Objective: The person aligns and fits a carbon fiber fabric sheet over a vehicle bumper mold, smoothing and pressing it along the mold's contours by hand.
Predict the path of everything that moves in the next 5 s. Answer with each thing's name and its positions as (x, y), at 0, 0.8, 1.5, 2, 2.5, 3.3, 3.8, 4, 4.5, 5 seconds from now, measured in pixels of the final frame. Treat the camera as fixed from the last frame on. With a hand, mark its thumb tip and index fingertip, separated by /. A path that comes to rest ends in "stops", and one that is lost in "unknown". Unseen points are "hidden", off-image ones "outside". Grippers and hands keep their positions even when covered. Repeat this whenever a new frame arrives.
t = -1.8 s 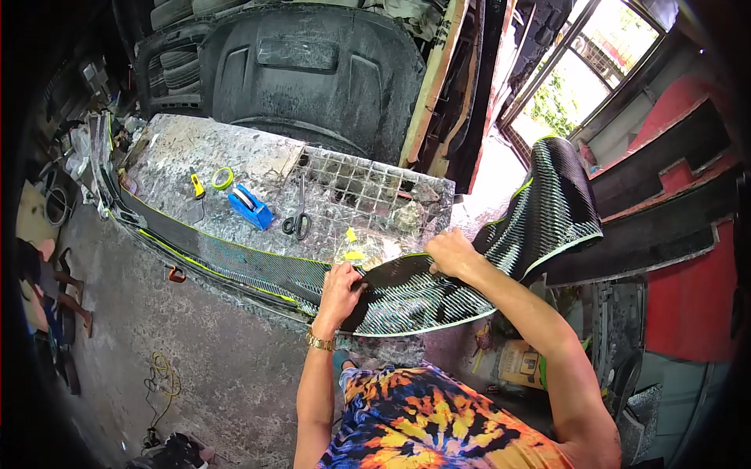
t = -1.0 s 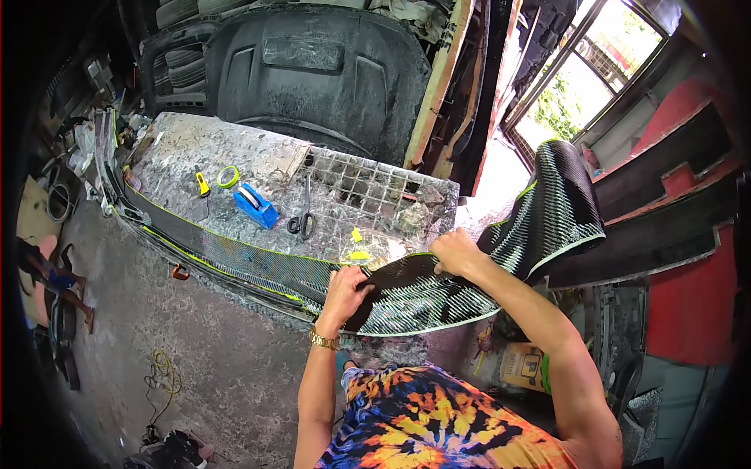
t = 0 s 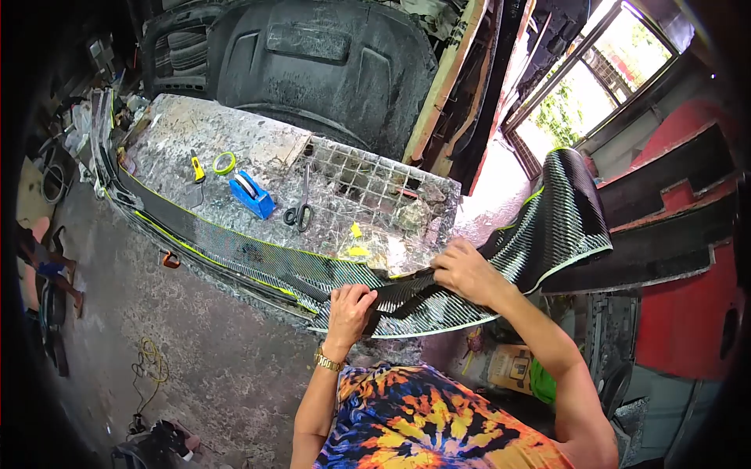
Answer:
carbon fiber fabric sheet: (514, 258) (517, 256) (510, 258) (511, 254) (509, 252) (501, 276) stops
left hand: (371, 303)/(375, 294) (372, 295)/(371, 288) (370, 277)/(363, 281) (364, 278)/(358, 280) (355, 272)/(348, 258) (359, 391)/(355, 396) (359, 420)/(358, 424) (340, 421)/(339, 424) (299, 380)/(294, 382) (279, 354)/(281, 360)
right hand: (441, 284)/(442, 280) (440, 284)/(434, 253) (431, 269)/(433, 256) (435, 264)/(433, 230) (408, 247)/(410, 231) (392, 453)/(390, 453) (437, 387)/(435, 386) (419, 391)/(416, 390) (502, 351)/(492, 362) (623, 251)/(584, 259)

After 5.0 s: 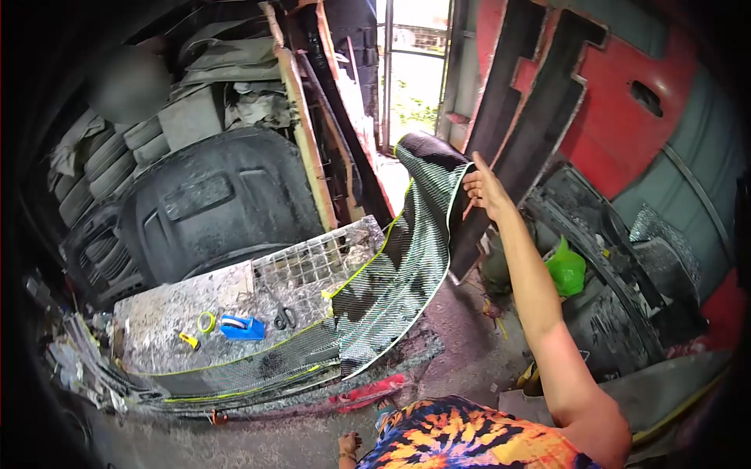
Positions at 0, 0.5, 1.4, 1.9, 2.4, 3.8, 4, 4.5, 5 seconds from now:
carbon fiber fabric sheet: (420, 234) (421, 244) (415, 182) (552, 200) (612, 256) (536, 285) (521, 306) (540, 307) (625, 247)
left hand: (352, 430)/(358, 433) (353, 442)/(358, 444) (338, 416)/(341, 418) (356, 299)/(410, 275) (565, 177)/(571, 203) (513, 238)/(539, 243) (498, 233)/(524, 257) (574, 250)/(563, 253) (661, 207)/(652, 197)
right hand: (475, 153)/(464, 182) (459, 149)/(455, 152) (453, 58)/(451, 65) (613, 107)/(601, 93) (671, 240)/(667, 219) (600, 287)/(591, 278) (597, 293)/(586, 293) (596, 297)/(585, 295) (565, 339)/(559, 341)

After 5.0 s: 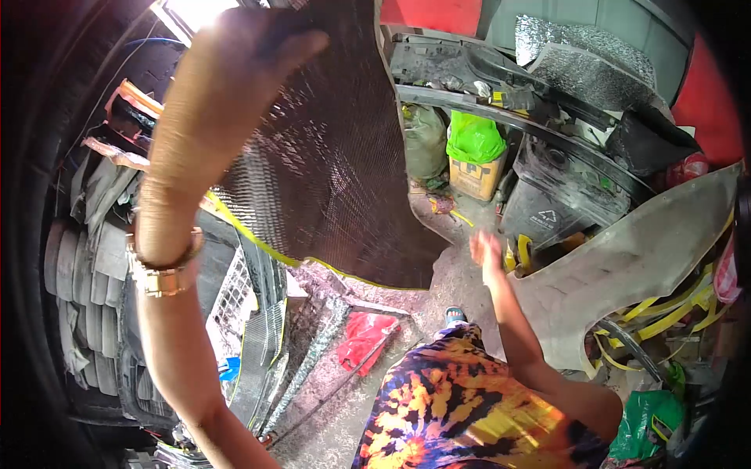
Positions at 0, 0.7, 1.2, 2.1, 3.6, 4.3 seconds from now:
carbon fiber fabric sheet: (329, 152) (200, 254) (324, 360) (182, 251) (250, 257) (235, 253)
right hand: (479, 232)/(476, 236) (416, 197)/(410, 195) (436, 168)/(443, 162) (123, 80)/(132, 65) (247, 248)/(239, 233) (214, 170)/(218, 161)

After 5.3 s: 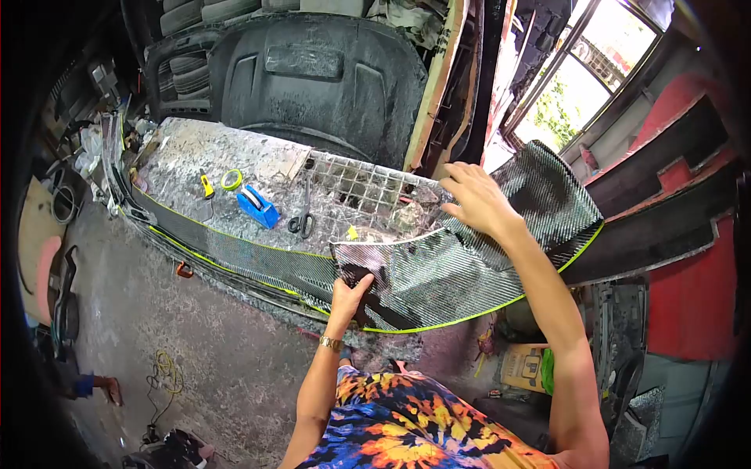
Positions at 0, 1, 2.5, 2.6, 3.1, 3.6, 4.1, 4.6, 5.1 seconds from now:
left hand: (372, 275)/(370, 279) (363, 310)/(352, 280) (357, 318)/(352, 307) (358, 319)/(353, 306) (398, 345)/(393, 300) (398, 330)/(398, 294) stops
right hand: (444, 207)/(443, 182) (538, 168)/(553, 151) (605, 166)/(603, 168) (598, 160)/(596, 162) (583, 172)/(582, 169) (577, 165)/(574, 159) (573, 172)/(571, 146) (393, 237)/(395, 213) (408, 285)/(408, 273)

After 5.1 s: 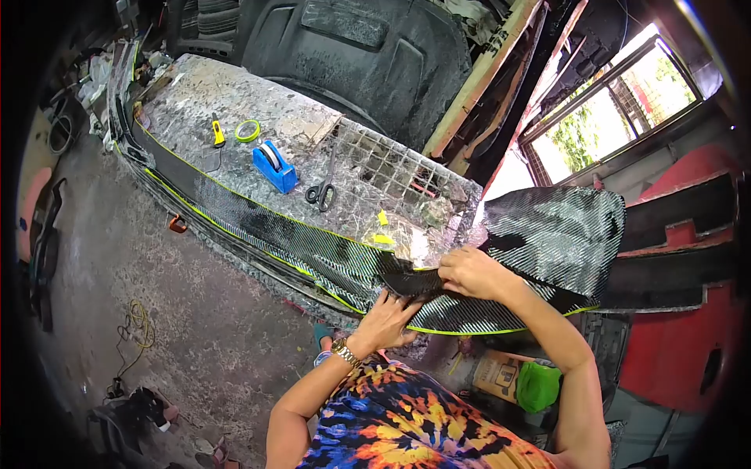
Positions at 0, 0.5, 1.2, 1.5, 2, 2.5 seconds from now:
carbon fiber fabric sheet: (516, 270) (516, 270) (514, 268) (499, 275) (504, 278) (522, 280)
right hand: (444, 289)/(445, 276) (433, 263)/(441, 255) (433, 260)/(435, 240) (432, 308)/(433, 283) (445, 337)/(439, 288) (446, 241)/(453, 213)

